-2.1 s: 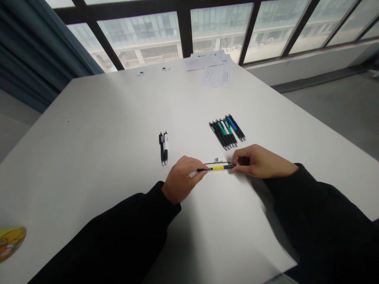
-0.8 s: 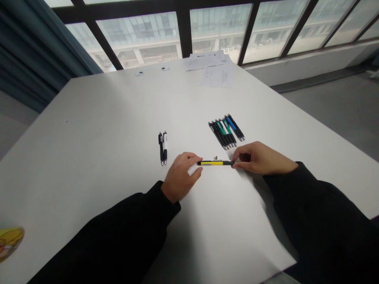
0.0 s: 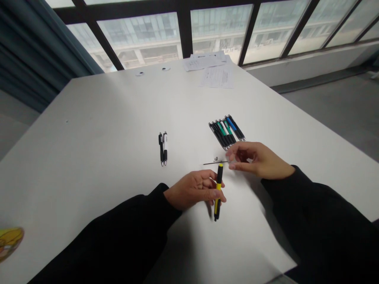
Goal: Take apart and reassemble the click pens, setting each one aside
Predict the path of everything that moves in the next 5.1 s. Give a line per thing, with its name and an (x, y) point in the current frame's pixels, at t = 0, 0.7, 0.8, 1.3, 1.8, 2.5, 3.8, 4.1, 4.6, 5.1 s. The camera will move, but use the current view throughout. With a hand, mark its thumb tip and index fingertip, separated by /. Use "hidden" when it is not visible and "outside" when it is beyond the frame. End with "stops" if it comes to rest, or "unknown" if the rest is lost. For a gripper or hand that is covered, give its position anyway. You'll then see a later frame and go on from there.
thin ink refill: (216, 163) (216, 163) (215, 161) (218, 150) (235, 157) (236, 157) (228, 166) hidden hidden hidden
left hand: (225, 196)/(222, 189) (224, 203)/(221, 195) (224, 204)/(221, 195) (221, 202)/(220, 194) (221, 201)/(220, 194) (222, 199)/(221, 194) (226, 201)/(217, 190) (224, 194)/(221, 191) (222, 188)/(223, 191) (224, 191)/(219, 189)
right hand: (228, 169)/(227, 161) (227, 164)/(227, 159) (227, 163)/(228, 162) (231, 158)/(231, 156) (247, 142)/(247, 146) (247, 142)/(251, 148) (226, 169)/(230, 169) stops

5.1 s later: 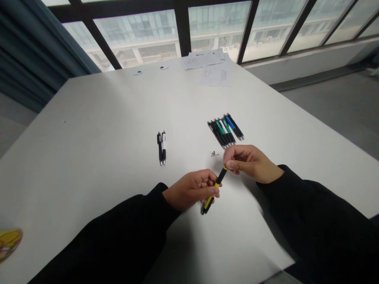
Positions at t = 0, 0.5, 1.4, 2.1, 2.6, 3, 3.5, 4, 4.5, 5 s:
thin ink refill: hidden (221, 162) (222, 163) (231, 168) hidden hidden hidden hidden hidden hidden
silver pen tip cone: (213, 152) (213, 152) (213, 152) (213, 152) (213, 152) (213, 152) (212, 154) (232, 160) (229, 163) (227, 164)
small pen spring: (216, 155) (216, 155) (223, 156) (234, 162) hidden hidden hidden hidden hidden hidden
left hand: (222, 190)/(218, 188) (222, 192)/(217, 186) (221, 195)/(222, 187) (223, 197)/(224, 192) (223, 196)/(223, 192) (224, 198)/(225, 193) (221, 196)/(222, 191) (220, 196)/(222, 193) (220, 193)/(221, 191) (219, 191)/(220, 189)
right hand: (226, 167)/(229, 167) (225, 164)/(220, 160) (223, 157)/(222, 158) (240, 157)/(236, 157) (231, 175)/(225, 171) (214, 158)/(206, 154) (215, 156)/(209, 149) (234, 165)/(229, 151) (231, 170)/(226, 155) (230, 172)/(224, 159)

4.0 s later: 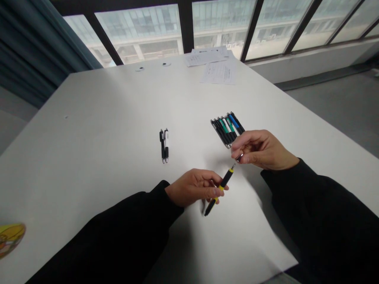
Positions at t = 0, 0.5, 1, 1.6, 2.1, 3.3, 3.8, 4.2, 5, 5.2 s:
yellow and black click pen: (220, 190) (218, 189) (218, 187) (217, 189) (217, 187) (215, 178) (201, 172) (205, 164) (221, 184) (220, 182)
silver pen tip cone: (240, 157) (236, 160) (234, 162) hidden hidden hidden hidden hidden hidden hidden
left hand: (225, 194)/(226, 191) (225, 191)/(225, 189) (225, 189)/(224, 187) (225, 191)/(223, 188) (225, 188)/(222, 186) (220, 176)/(218, 174) (209, 163)/(207, 155) (207, 162)/(211, 159) (229, 181)/(229, 184) (229, 180)/(227, 184)
right hand: (240, 163)/(235, 148) (237, 167)/(232, 152) (235, 170)/(229, 157) (226, 173)/(234, 169) (227, 161)/(238, 169) (224, 153)/(247, 162) (217, 151)/(234, 173) (221, 144)/(213, 161) (218, 155)/(205, 162) (218, 149)/(209, 161)

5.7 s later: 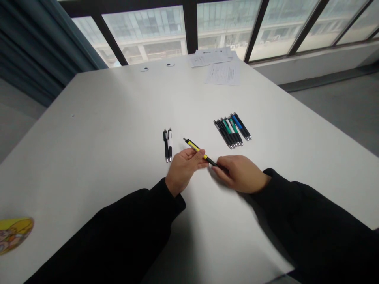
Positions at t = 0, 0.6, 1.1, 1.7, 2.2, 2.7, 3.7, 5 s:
yellow and black click pen: (203, 155) (219, 133) stops
white and black click pen: (170, 144) (170, 144) (170, 144) (172, 142) (200, 152) (205, 145) (205, 144) (206, 148)
left hand: (208, 151)/(205, 155) (215, 165)/(209, 161) (199, 158)/(197, 156) (173, 148)/(170, 149) (193, 154)/(190, 153) (191, 150)/(186, 146) (187, 148)/(184, 144) (190, 146)/(188, 155)
right hand: (215, 169)/(223, 173) (224, 147)/(234, 154) (224, 148)/(233, 157) (223, 150)/(233, 160) (221, 152)/(221, 145) (227, 144)/(229, 143) (229, 144)/(231, 141) (234, 139)/(235, 150)

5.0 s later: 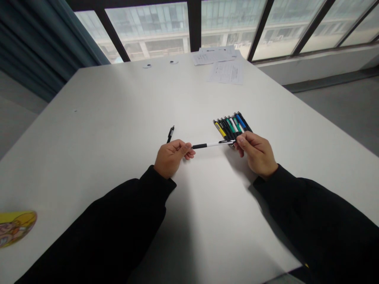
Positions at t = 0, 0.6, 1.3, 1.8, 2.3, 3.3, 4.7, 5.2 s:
white and black click pen: (211, 144) (226, 173) (192, 170) (194, 169) (194, 170) (184, 159) (177, 154) (178, 154)
silver pen tip cone: hidden hidden (217, 165) (221, 160) (220, 161) (224, 155) (222, 158) (222, 158)
left hand: (193, 142)/(191, 152) (227, 184)/(230, 177) (213, 164)/(206, 180) (214, 163)/(211, 176) (214, 164)/(211, 175) (206, 152)/(213, 156) (197, 147)/(206, 153) (198, 148)/(207, 153)
right hand: (238, 137)/(238, 149) (234, 140)/(233, 152) (217, 168)/(223, 173) (220, 167)/(221, 159) (219, 160)/(221, 165) (223, 159)/(224, 156) (228, 161)/(227, 162) (227, 161)/(225, 161)

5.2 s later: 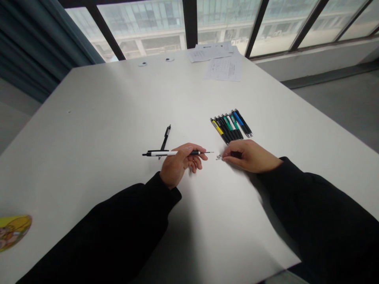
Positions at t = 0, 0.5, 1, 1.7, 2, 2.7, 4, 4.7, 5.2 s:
white and black click pen: (172, 153) (178, 156) (172, 154) (167, 151) (171, 152) (214, 161) (219, 160) (214, 180) (206, 175)
thin ink refill: (207, 152) (213, 154) (215, 153) (219, 162) (219, 161) hidden (215, 159) (215, 159) (219, 162)
left hand: (194, 146)/(204, 152) (199, 150)/(209, 154) (194, 148)/(204, 153) (184, 143)/(190, 145) (189, 141)/(187, 148) (208, 169)/(204, 163) (205, 166)/(205, 161) (222, 172)/(226, 172) (211, 187)/(212, 178)
right hand: (225, 159)/(223, 159) (224, 157)/(224, 153) (228, 156)/(231, 157) (234, 161)/(234, 162) (233, 160)/(233, 161) (232, 163)/(234, 161) (237, 164)/(236, 158) (230, 166)/(230, 160) (228, 161)/(229, 163)

